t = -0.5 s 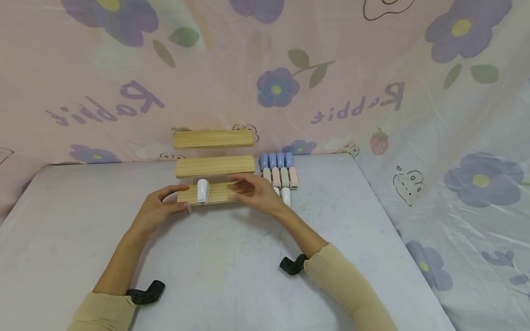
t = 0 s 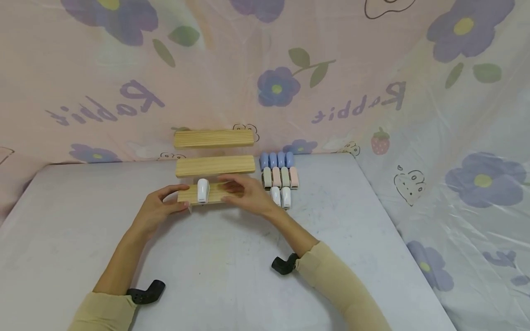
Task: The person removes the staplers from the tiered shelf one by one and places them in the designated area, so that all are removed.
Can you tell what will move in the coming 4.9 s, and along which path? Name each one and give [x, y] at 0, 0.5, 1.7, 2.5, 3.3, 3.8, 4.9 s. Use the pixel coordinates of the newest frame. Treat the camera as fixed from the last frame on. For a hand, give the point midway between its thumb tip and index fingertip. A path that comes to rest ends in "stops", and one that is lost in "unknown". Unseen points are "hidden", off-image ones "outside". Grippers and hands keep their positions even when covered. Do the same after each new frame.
white mini stapler: [203, 190] [203, 190] [202, 191] [210, 188] [226, 187] [233, 187] [254, 188]
right hand: [221, 190] [211, 190] [201, 191] [210, 190] [225, 187] [233, 187] [255, 189]

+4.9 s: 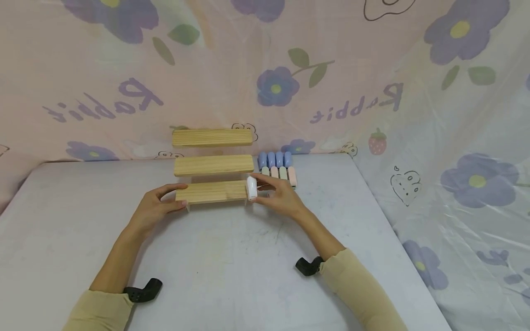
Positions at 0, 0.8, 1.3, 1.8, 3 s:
white mini stapler: [252, 188] [278, 187] [290, 189] [294, 191] [294, 196]
right hand: [254, 188] [280, 187] [291, 189] [297, 191] [295, 196]

